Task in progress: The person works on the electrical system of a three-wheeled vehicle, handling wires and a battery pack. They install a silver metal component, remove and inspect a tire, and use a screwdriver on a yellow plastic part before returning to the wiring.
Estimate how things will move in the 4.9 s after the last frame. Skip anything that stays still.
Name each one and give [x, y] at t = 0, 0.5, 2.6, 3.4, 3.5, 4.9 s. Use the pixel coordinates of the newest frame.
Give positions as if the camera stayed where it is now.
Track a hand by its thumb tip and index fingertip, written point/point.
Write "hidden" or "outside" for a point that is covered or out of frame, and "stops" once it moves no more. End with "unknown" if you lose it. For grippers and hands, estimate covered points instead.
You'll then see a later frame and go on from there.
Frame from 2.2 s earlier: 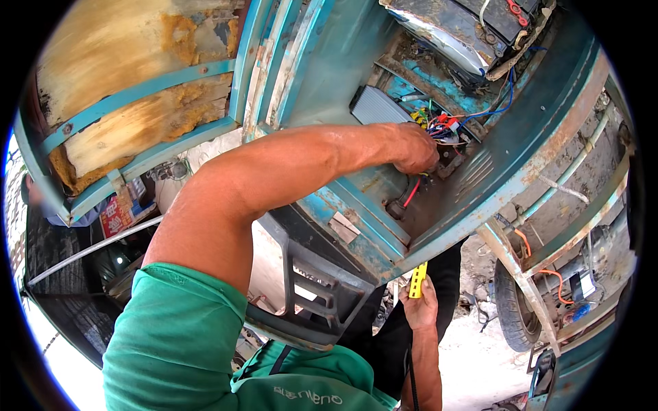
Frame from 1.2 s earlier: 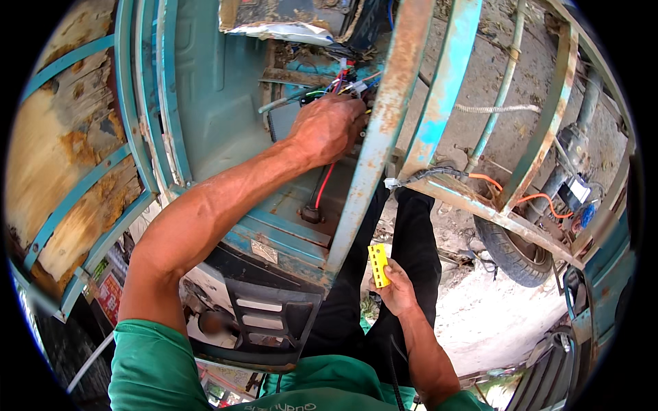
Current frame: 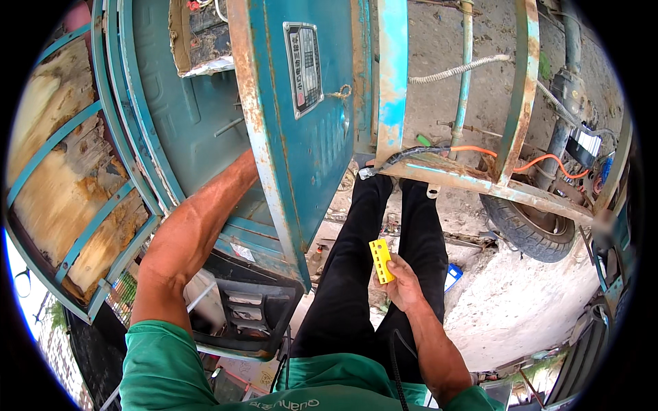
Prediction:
silver ribbed metal controller box with wires: [262, 131] [262, 131] [262, 131] [262, 131] [262, 131] [287, 138]
yellow plastic terminal cover: [382, 261] [386, 258] [381, 256] [397, 223] [412, 213] hidden
left hand: [315, 145]/[315, 131] [334, 138]/[337, 129] [339, 137]/[346, 128] [332, 136]/[339, 119] [332, 136]/[339, 119] [271, 144]/[262, 114]
right hand: [391, 261]/[380, 254] [393, 259]/[385, 252] [388, 256]/[380, 251] [399, 203]/[392, 204] [396, 186]/[390, 190] [370, 129]/[375, 124]

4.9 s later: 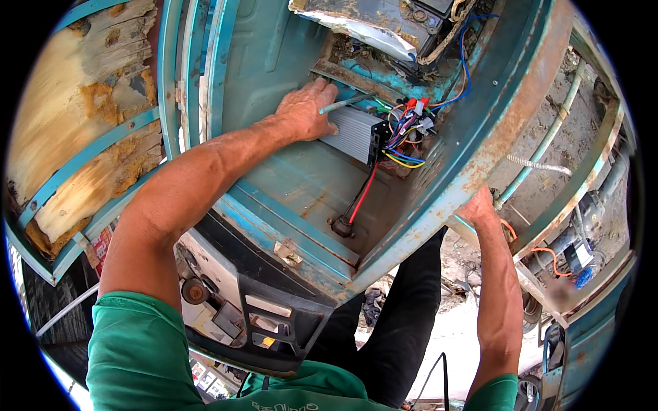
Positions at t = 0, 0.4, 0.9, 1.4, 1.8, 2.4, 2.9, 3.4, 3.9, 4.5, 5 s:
silver ribbed metal controller box with wires: [352, 134] [351, 135] [351, 148] [367, 146] [365, 149] [362, 161] [374, 157] [391, 170] [387, 167] [326, 168] [325, 168]
yellow plastic terminal cover: hidden [441, 206] [446, 194] hidden hidden hidden hidden hidden [447, 198] [441, 195] [438, 201]
left hand: [331, 131]/[334, 95] [342, 150]/[345, 114] [357, 160]/[342, 115] [362, 151]/[358, 117] [359, 145]/[353, 125] [373, 161]/[355, 136] [391, 188]/[364, 152] [408, 204]/[386, 155] [387, 160]/[368, 136] [360, 139]/[350, 121] [336, 156]/[332, 131]
right hand: [445, 173]/[449, 169] [442, 170]/[450, 176] [455, 164]/[457, 167] [469, 180]/[466, 181] [480, 191]/[478, 185] [479, 190]/[477, 185] [474, 182]/[472, 178] [469, 180]/[467, 176] [459, 174]/[458, 173] [458, 174]/[455, 167] [457, 181]/[460, 163]

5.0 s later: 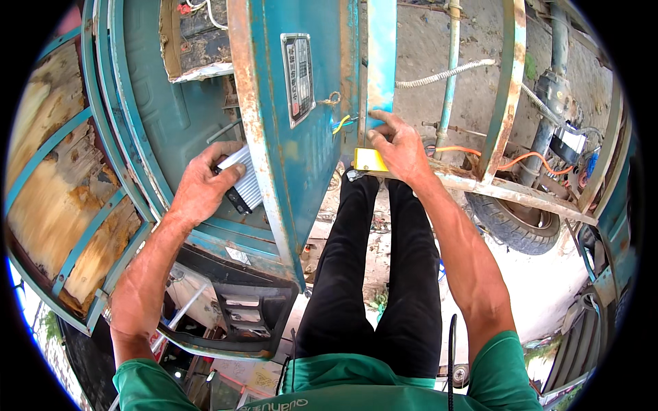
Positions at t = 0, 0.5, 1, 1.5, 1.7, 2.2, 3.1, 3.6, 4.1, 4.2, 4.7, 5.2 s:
silver ribbed metal controller box with wires: [243, 179] [208, 196] [202, 193] [229, 177] [222, 174] [219, 179] [207, 181] [213, 178] [217, 181] [221, 190] [237, 182] [248, 201]
yellow plastic terminal cover: [370, 160] [408, 179] [444, 200] [402, 151] [395, 130] [389, 113] [396, 125] stops
left hand: [240, 166]/[239, 149] [180, 208]/[183, 189] [182, 204]/[179, 181] [206, 174]/[208, 164] [196, 171]/[206, 165] [186, 185]/[204, 158] [185, 180]/[192, 159] [196, 177]/[197, 157] [187, 178]/[202, 179] [192, 185]/[205, 186] [221, 171]/[223, 178] [224, 203]/[242, 205]
right hand: [374, 133]/[375, 117] [409, 154]/[407, 147] [444, 174]/[438, 171] [397, 129]/[400, 134] [386, 119]/[392, 108] [389, 110]/[393, 90] [310, 158]/[300, 137] [231, 122]/[230, 108] [232, 123]/[234, 116] [230, 123]/[232, 116] [229, 129]/[224, 121] [231, 126]/[224, 119]

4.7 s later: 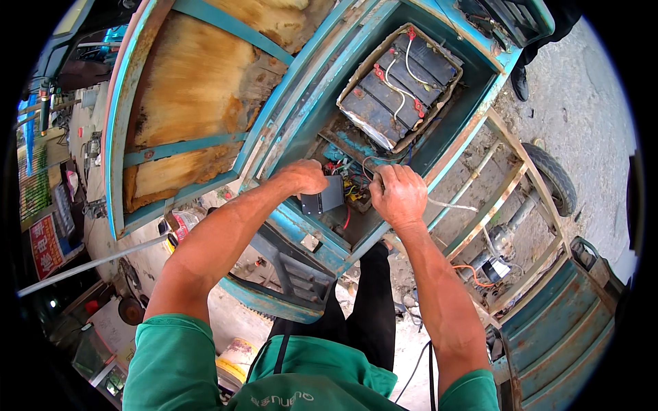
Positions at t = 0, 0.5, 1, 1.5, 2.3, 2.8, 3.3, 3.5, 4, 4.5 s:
silver ribbed metal controller box with wires: [324, 195] [341, 213] [341, 213] [329, 208] [312, 191] [324, 181] [328, 185] [329, 180] [335, 180] [334, 173]
left hand: [321, 183]/[309, 184] [329, 206]/[326, 212] [324, 214]/[329, 223] [314, 206]/[317, 213] [301, 180]/[295, 170] [325, 187]/[324, 165] [328, 190]/[327, 169] [330, 183]/[326, 165] [335, 179]/[333, 165] [343, 163]/[343, 158]
right hand: [380, 180]/[384, 176] [383, 180]/[387, 176] [383, 179]/[388, 176] [368, 171]/[376, 167] [340, 181]/[333, 177] [344, 191]/[342, 187] [354, 193]/[354, 190] [350, 190]/[354, 188] [348, 190]/[353, 190] [325, 189]/[336, 182]

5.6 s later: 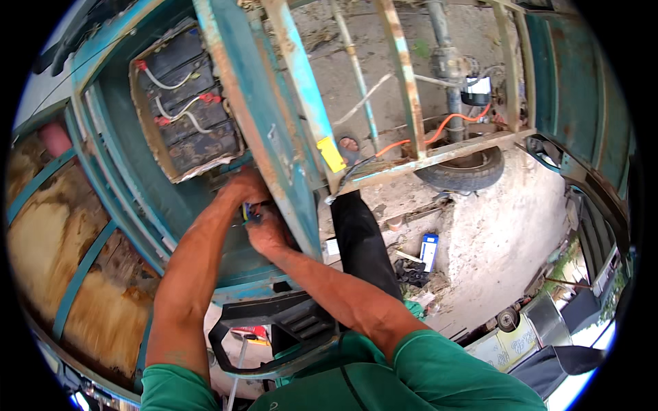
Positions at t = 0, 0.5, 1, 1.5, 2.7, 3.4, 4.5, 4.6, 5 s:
left hand: [267, 195]/[265, 186] [270, 189]/[271, 171] [263, 198]/[270, 193] [256, 180]/[260, 174] [247, 182]/[249, 174] [239, 179]/[242, 172] [222, 181]/[222, 177] [216, 179]/[218, 174] [261, 180]/[257, 166]
right hand: [246, 223]/[252, 210] [259, 200]/[268, 193] [283, 187]/[274, 187] [282, 190]/[278, 187] [274, 184]/[269, 184] [252, 201]/[263, 195] [334, 245]/[331, 236] [338, 245]/[335, 235] [381, 239]/[377, 233]

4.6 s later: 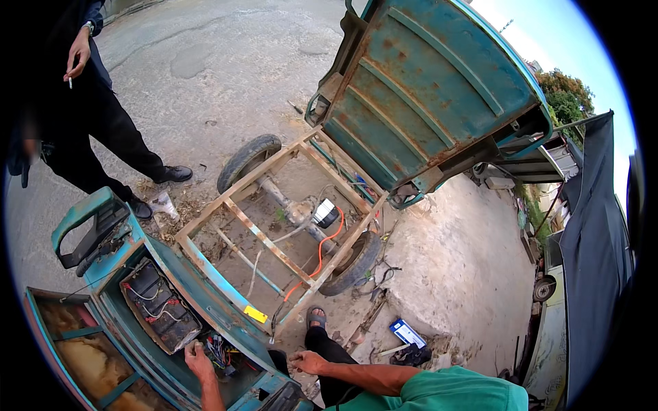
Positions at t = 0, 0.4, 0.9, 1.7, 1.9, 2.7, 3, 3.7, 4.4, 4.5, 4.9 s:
left hand: [195, 343]/[196, 342] [214, 328]/[213, 327] [246, 347]/[232, 344] [246, 351]/[226, 360] [243, 352]/[226, 360] [247, 351]/[233, 359] [250, 351]/[236, 358] [254, 347]/[242, 355] [261, 341]/[250, 347] stops
right hand: [293, 363]/[291, 360] [325, 347]/[323, 346] [346, 339]/[343, 339] [345, 348]/[343, 350] [342, 350]/[340, 352] [341, 332]/[340, 334] [339, 334]/[336, 334] [327, 325]/[326, 327] [209, 313]/[216, 301] stops

